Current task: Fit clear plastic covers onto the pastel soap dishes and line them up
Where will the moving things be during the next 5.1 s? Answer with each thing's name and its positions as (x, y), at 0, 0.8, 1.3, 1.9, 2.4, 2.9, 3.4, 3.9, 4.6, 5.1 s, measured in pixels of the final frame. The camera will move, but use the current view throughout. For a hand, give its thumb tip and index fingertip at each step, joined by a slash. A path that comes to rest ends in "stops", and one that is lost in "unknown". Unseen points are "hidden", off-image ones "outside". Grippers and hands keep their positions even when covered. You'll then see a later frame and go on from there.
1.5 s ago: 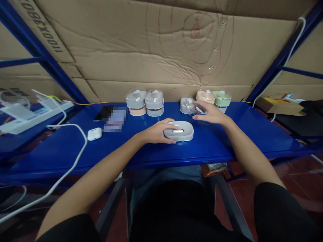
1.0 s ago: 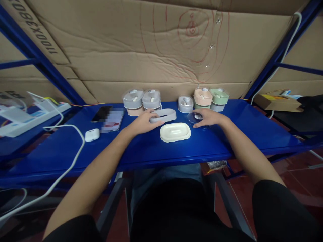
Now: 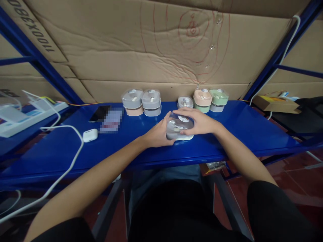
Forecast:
grey soap dish: (180, 130) (175, 124) (182, 97) (183, 98) (186, 98) stops
grey soap dish: (151, 99) (151, 99) (151, 99) (153, 99) (162, 105) (174, 131) (170, 120) (170, 123) (176, 130) (173, 129)
clear plastic cover: (180, 122) (175, 121) (182, 93) (183, 93) (186, 94) (186, 94) hidden hidden hidden hidden
clear plastic cover: hidden hidden hidden hidden (162, 102) (174, 126) (193, 115) (194, 114) (176, 127) (173, 127)
left hand: (175, 142)/(174, 110) (172, 135)/(167, 107) (162, 115)/(155, 98) (162, 106)/(158, 95) (166, 115)/(165, 101) (174, 143)/(170, 112) (168, 126)/(168, 124) (169, 131)/(166, 128) (176, 142)/(170, 113) (174, 143)/(170, 113)
right hand: (180, 135)/(169, 114) (180, 137)/(172, 114) (176, 101)/(186, 91) (178, 94)/(190, 90) (192, 90)/(193, 92) (173, 141)/(166, 117) (187, 121)/(191, 115) (187, 119)/(194, 115) (175, 141)/(169, 119) (171, 140)/(165, 121)

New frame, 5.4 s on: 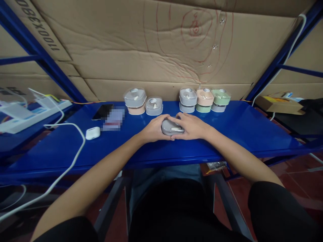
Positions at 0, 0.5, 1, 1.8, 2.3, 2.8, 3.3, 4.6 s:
grey soap dish: (173, 128) (173, 127) (175, 120) (171, 105) (173, 107) stops
grey soap dish: (154, 106) (154, 106) (154, 106) (155, 123) (174, 132) (162, 122) (170, 129) (168, 132)
clear plastic cover: (173, 126) (173, 125) (175, 118) (171, 102) hidden hidden hidden hidden
clear plastic cover: hidden hidden hidden (156, 120) (179, 121) (195, 116) (196, 113) (168, 128)
left hand: (175, 140)/(172, 118) (173, 138)/(171, 114) (165, 121)/(164, 115) (161, 129)/(152, 115) (173, 144)/(170, 116) (159, 130)/(159, 127) (167, 140)/(166, 134) (167, 142)/(161, 120)
right hand: (171, 139)/(167, 119) (176, 137)/(170, 116) (178, 132)/(177, 114) (171, 114)/(173, 108) (178, 135)/(175, 110) (190, 122)/(191, 111) (191, 121)/(192, 108) (175, 126)/(168, 115)

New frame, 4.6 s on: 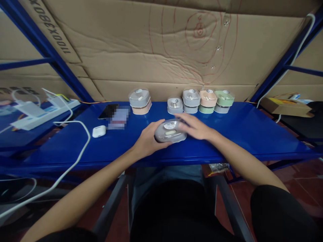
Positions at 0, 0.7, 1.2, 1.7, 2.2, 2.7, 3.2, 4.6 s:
grey soap dish: (171, 132) (176, 97) stops
grey soap dish: (139, 98) (139, 98) (145, 97) (148, 90) (175, 127) (170, 118) (162, 113) (164, 119)
clear plastic cover: (171, 128) (176, 93) hidden hidden hidden hidden hidden hidden
clear plastic cover: hidden hidden hidden (147, 88) (175, 123) (198, 113) (199, 118) (164, 117)
left hand: (169, 142)/(164, 120) (182, 96)/(169, 92) (153, 95)/(135, 87) (153, 103)/(141, 87) (174, 139)/(172, 110) (167, 125)/(167, 122) (163, 125)/(160, 121) (165, 130)/(160, 111)
right hand: (177, 126)/(171, 115) (203, 95)/(196, 103) unknown

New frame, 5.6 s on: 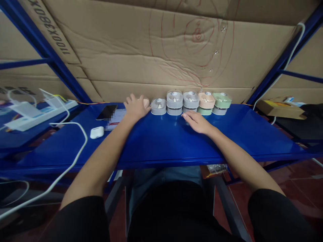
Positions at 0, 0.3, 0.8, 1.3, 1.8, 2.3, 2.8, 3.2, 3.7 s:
peach soap dish: (143, 105) (143, 116) (176, 134) (173, 128) (149, 124) (178, 134) (180, 135) (175, 134) (174, 135)
clear plastic cover: hidden (143, 112) (175, 130) (191, 113) (191, 120) (188, 113) (188, 114) (176, 131) (174, 130)
left hand: (151, 108)/(143, 99) (149, 122)/(143, 115) (176, 145)/(173, 118) (169, 136)/(172, 132) (150, 133)/(149, 131) (174, 144)/(174, 128) (177, 144)/(176, 126) (178, 146)/(168, 118) (175, 145)/(171, 122)
right hand: (183, 115)/(181, 121) (181, 116)/(180, 120) (174, 146)/(166, 117) (186, 122)/(189, 108) (188, 128)/(190, 115) (183, 124)/(184, 106) (183, 123)/(183, 105) (176, 146)/(166, 126) (175, 145)/(164, 127)

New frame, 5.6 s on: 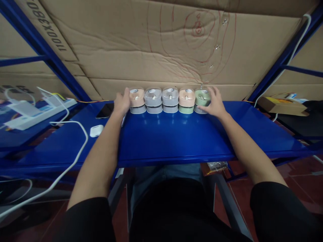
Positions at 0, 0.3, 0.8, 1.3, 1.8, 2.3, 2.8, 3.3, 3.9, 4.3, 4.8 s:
green soap dish: (203, 97) (203, 97) (183, 120) (182, 127) (173, 116) (152, 121) (181, 122) (181, 127) (181, 127) (166, 118) (159, 119)
grey soap dish: (200, 110) (202, 105) (202, 105) (202, 105) (202, 105) (202, 105) (202, 105) (202, 105) (202, 105) (202, 105) (214, 114)
clear plastic cover: hidden (203, 94) (182, 117) (183, 122) (201, 118) (204, 121) (204, 121) (204, 115) (182, 124) (165, 115) (160, 115)
clear plastic cover: hidden hidden hidden hidden hidden hidden hidden hidden hidden (202, 102) (213, 110)
right hand: (196, 107)/(206, 89) (201, 106)/(204, 91) (189, 126)/(183, 112) (183, 133)/(177, 115) (202, 128)/(199, 115) (202, 105)/(208, 103) (200, 105)/(208, 110) (199, 123)/(197, 109) (182, 129)/(176, 115) (196, 112)/(200, 101) (203, 116)/(210, 106)

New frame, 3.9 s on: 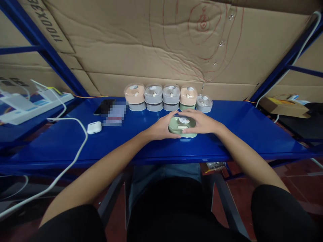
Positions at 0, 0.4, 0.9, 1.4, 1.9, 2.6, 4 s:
green soap dish: (182, 126) (166, 116) (159, 117) stops
grey soap dish: (204, 104) (203, 104) (215, 113) (188, 129) (189, 122) (194, 126) (192, 125)
clear plastic cover: (183, 122) (165, 113) (161, 113) stops
clear plastic cover: hidden (203, 101) (214, 110) (186, 125) (206, 111) (207, 109) (191, 122)
left hand: (180, 138)/(179, 112) (170, 126)/(165, 106) (184, 136)/(185, 130) (185, 143)/(182, 111) (182, 130)/(184, 125) (185, 135)/(186, 129) (188, 138)/(180, 110)
right hand: (182, 127)/(177, 114) (197, 110)/(201, 99) (204, 115)/(211, 105) (189, 141)/(178, 119) (203, 115)/(205, 109) (204, 116)/(208, 108) (194, 134)/(184, 117)

